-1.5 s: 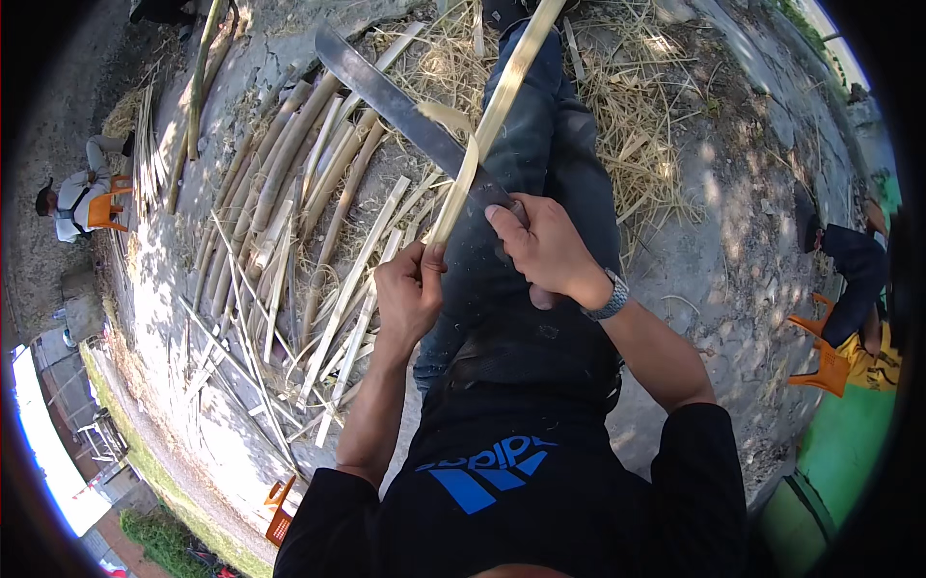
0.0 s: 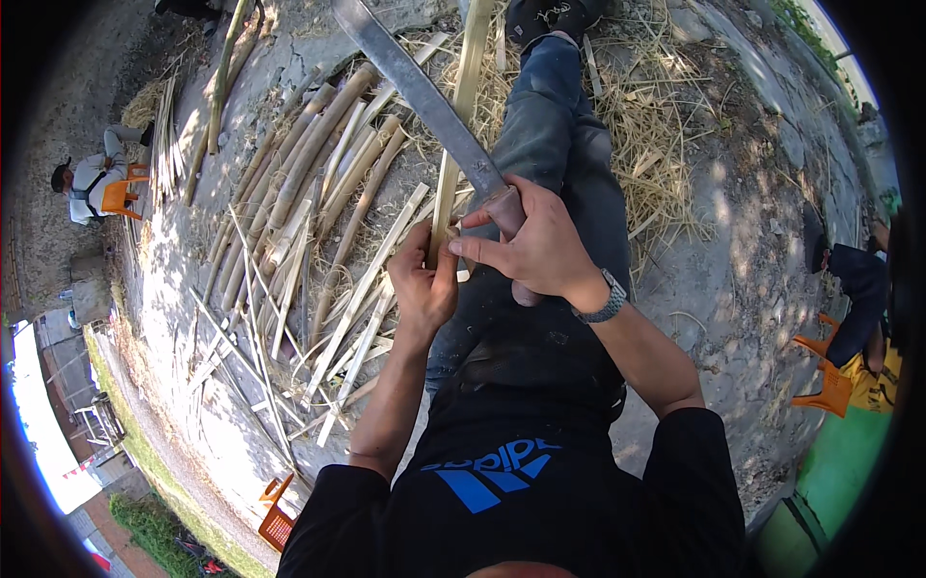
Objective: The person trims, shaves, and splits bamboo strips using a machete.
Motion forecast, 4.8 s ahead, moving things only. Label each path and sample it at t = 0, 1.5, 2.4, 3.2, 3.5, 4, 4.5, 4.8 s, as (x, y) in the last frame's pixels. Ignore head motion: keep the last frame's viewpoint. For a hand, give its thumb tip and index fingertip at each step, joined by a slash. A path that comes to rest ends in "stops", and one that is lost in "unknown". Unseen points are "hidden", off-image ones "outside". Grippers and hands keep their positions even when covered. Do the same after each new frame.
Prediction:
machete with wooden handle: (441, 123) (426, 100) (615, 96) (480, 180) (468, 191) (454, 237) (506, 151) (485, 189)
long flat bamboo strip: (466, 101) (285, 254) (506, 248) (486, 225) (484, 228) (491, 222) (475, 255) (475, 266)
left hand: (453, 234)/(453, 219) (266, 267)/(274, 259) (469, 326)/(447, 305) (466, 269)/(462, 297) (466, 268)/(461, 297) (469, 268)/(465, 300) (460, 293)/(457, 324) (460, 304)/(456, 333)
right hand: (462, 243)/(487, 203) (426, 185)/(446, 151) (564, 145)/(568, 159) (544, 237)/(567, 224) (520, 255)/(550, 255) (522, 264)/(560, 259) (568, 195)/(602, 202) (551, 230)/(586, 234)

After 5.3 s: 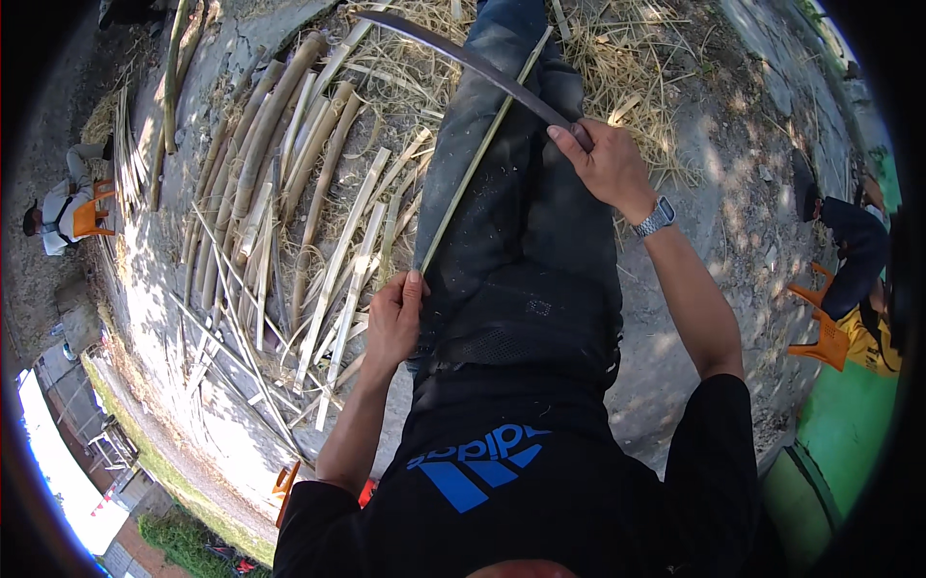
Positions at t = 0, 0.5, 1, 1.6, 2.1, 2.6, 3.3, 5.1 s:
machete with wooden handle: (492, 72) (436, 140) (496, 56) (548, 54) (430, 156) (421, 181) (414, 167) (422, 57)
long flat bamboo strip: (441, 231) (448, 230) (444, 237) (439, 228) (452, 217) (450, 214) (456, 213) (380, 279)
left hand: (415, 267)/(423, 294) (422, 266)/(434, 300) (415, 274)/(426, 309) (411, 258)/(423, 292) (429, 237)/(433, 274) (428, 238)/(428, 269) (436, 241)/(438, 266) (368, 345)/(379, 359)
right hand: (550, 129)/(586, 151) (511, 181)/(552, 187) (553, 110)/(586, 125) (573, 106)/(593, 147) (504, 194)/(541, 194) (489, 212)/(533, 200) (493, 194)/(532, 190) (481, 76)/(529, 87)

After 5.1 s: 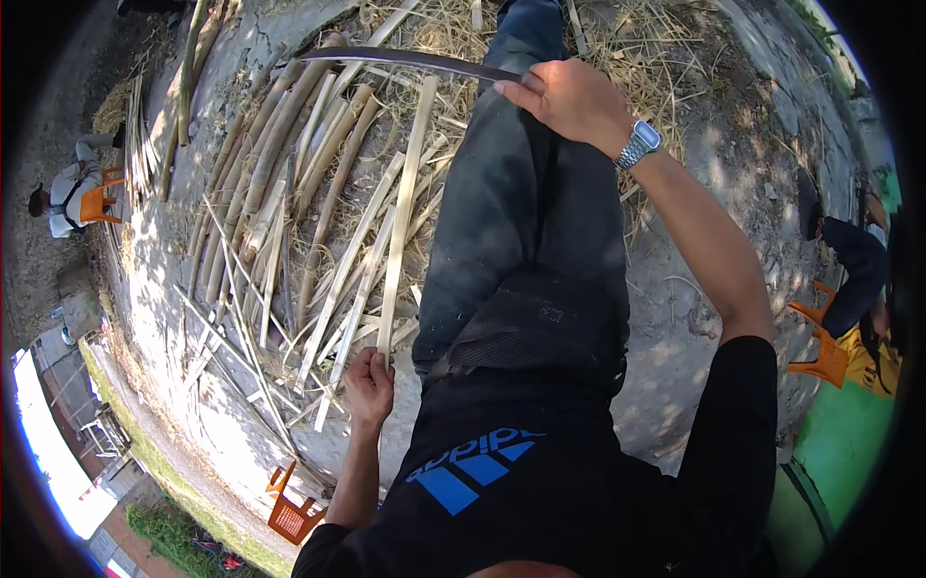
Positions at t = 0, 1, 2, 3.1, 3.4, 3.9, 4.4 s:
machete with wooden handle: (446, 64) (550, 49) (526, 69) (497, 96) (475, 135) (518, 86) (535, 71)
long flat bamboo strip: (392, 282) (439, 258) (426, 258) (448, 177) (463, 206) (439, 241) (435, 241)
left hand: (377, 346)/(387, 361) (412, 320)/(398, 340) (396, 321)/(379, 343) (446, 187)/(437, 218) (460, 215)/(463, 207) (429, 256)/(420, 264) (425, 257)/(417, 260)
right hand: (503, 86)/(548, 99) (588, 97)/(616, 136) (576, 113)/(597, 155) (551, 155)/(581, 177) (542, 194)/(575, 203) (552, 158)/(579, 171) (564, 122)/(592, 143)

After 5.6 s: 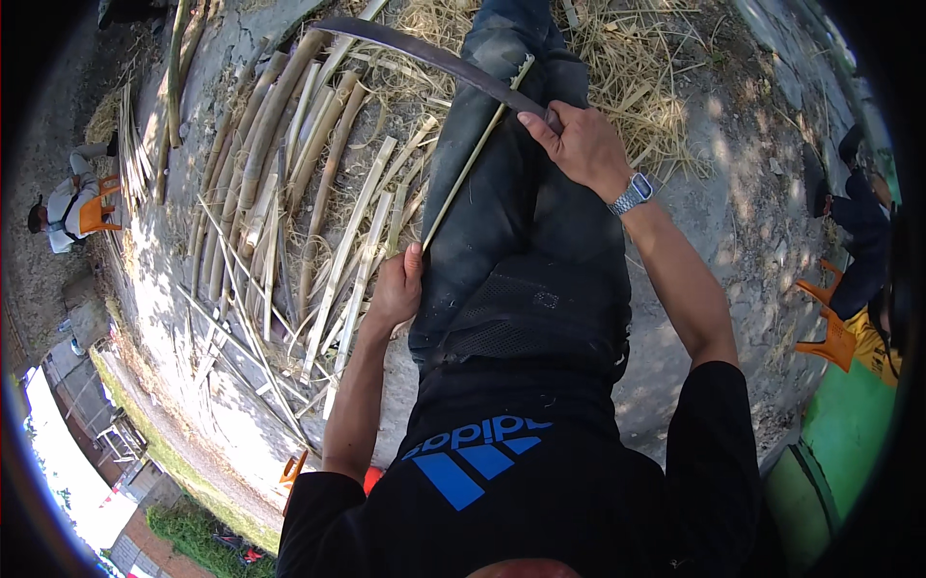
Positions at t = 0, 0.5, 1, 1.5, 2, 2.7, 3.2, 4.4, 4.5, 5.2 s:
machete with wooden handle: (460, 69) (526, 51) (528, 68) (439, 96) (451, 85) (454, 99) (447, 128) (446, 120) (424, 160) (455, 126)
long flat bamboo strip: (430, 236) (430, 242) (424, 237) (425, 233) (427, 236) (428, 241) (427, 251) (444, 212) (448, 206) (447, 214)
left hand: (416, 240)/(415, 272) (410, 257)/(411, 282) (412, 259)/(406, 280) (419, 247)/(410, 271) (418, 253)/(411, 277) (421, 262)/(402, 282) (423, 263)/(409, 256) (445, 221)/(425, 240) (448, 216)/(429, 237) (447, 227)/(428, 247)
right hand: (519, 122)/(558, 136) (572, 102)/(604, 131) (583, 131)/(607, 160) (505, 142)/(542, 149) (519, 126)/(560, 138) (528, 154)/(566, 172) (519, 169)/(559, 183) (526, 179)/(563, 195) (502, 204)/(541, 208) (526, 169)/(565, 179)

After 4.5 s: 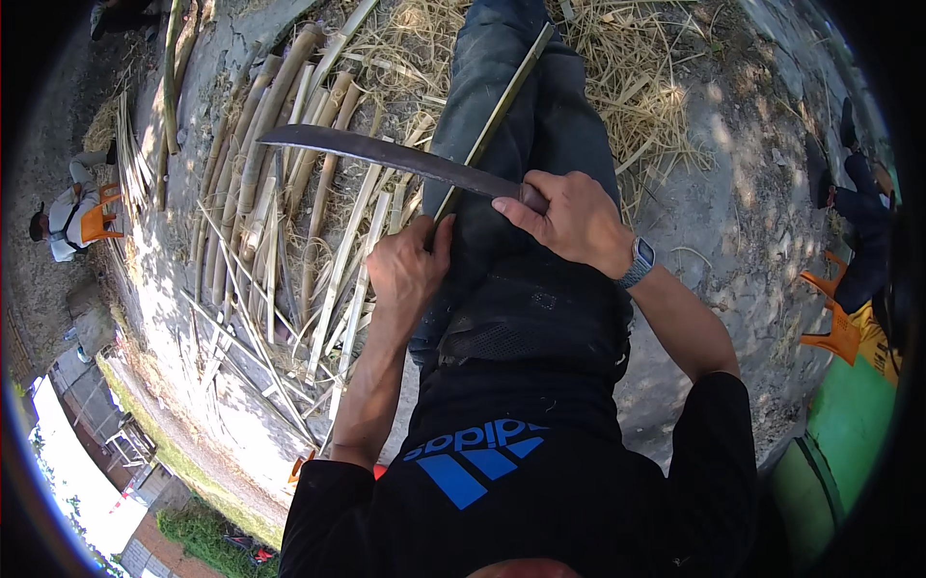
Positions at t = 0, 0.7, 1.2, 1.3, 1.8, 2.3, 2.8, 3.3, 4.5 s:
machete with wooden handle: (420, 162) (450, 125) (612, 45) (571, 52) (393, 190) (384, 235) (405, 78) outside (622, 33)
long flat bamboo strip: (446, 207) (445, 214) (427, 213) (428, 191) (479, 191) (451, 199) (452, 209) (462, 255) (464, 184)
left hand: (446, 216)/(428, 238) (445, 228)/(427, 248) (420, 228)/(434, 251) (409, 213)/(434, 238) (451, 216)/(472, 232) (437, 216)/(450, 219) (439, 215)/(465, 240) (440, 271)/(461, 295) (373, 265)/(391, 217)
right hand: (500, 205)/(540, 207) (524, 167)/(564, 176) (628, 100)/(634, 134) (605, 119)/(618, 154) (513, 247)/(548, 220) (480, 258)/(531, 217) (500, 149)/(561, 139) (610, 30)/(637, 64) (544, 103)/(545, 96)

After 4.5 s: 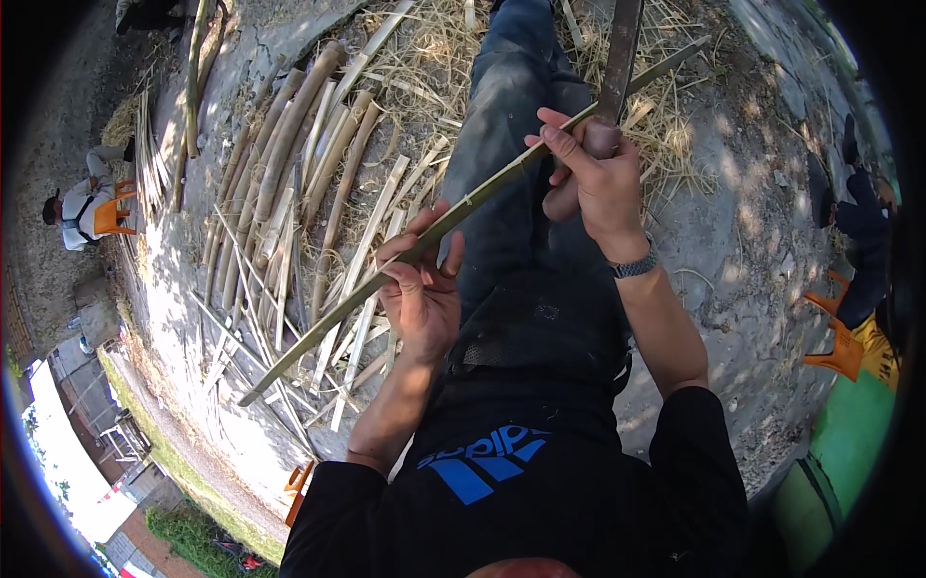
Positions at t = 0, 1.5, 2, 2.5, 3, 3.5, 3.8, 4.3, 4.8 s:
machete with wooden handle: (619, 61) (453, 103) (638, 61) (541, 63) (449, 69) (402, 78) (485, 31) (433, 63) (538, 7)
long flat bamboo strip: (475, 199) (483, 177) (516, 150) (467, 144) (403, 129) (443, 132) (457, 111) (458, 111) (470, 107)
left hand: (389, 270)/(407, 226) (444, 258)/(439, 260) (418, 307)/(416, 310) (383, 307)/(391, 327) (351, 289)/(350, 313) (350, 285)/(332, 313) (349, 272)/(332, 294) (364, 269)/(340, 298) (366, 265)/(346, 298)
right hand: (548, 127)/(550, 120) (533, 167)/(575, 172) (647, 96)/(653, 130) (621, 179)/(606, 190) (540, 143)/(545, 166) (513, 113)/(517, 123) (513, 82)/(533, 88) (501, 109)/(530, 117) (539, 41)/(555, 60)

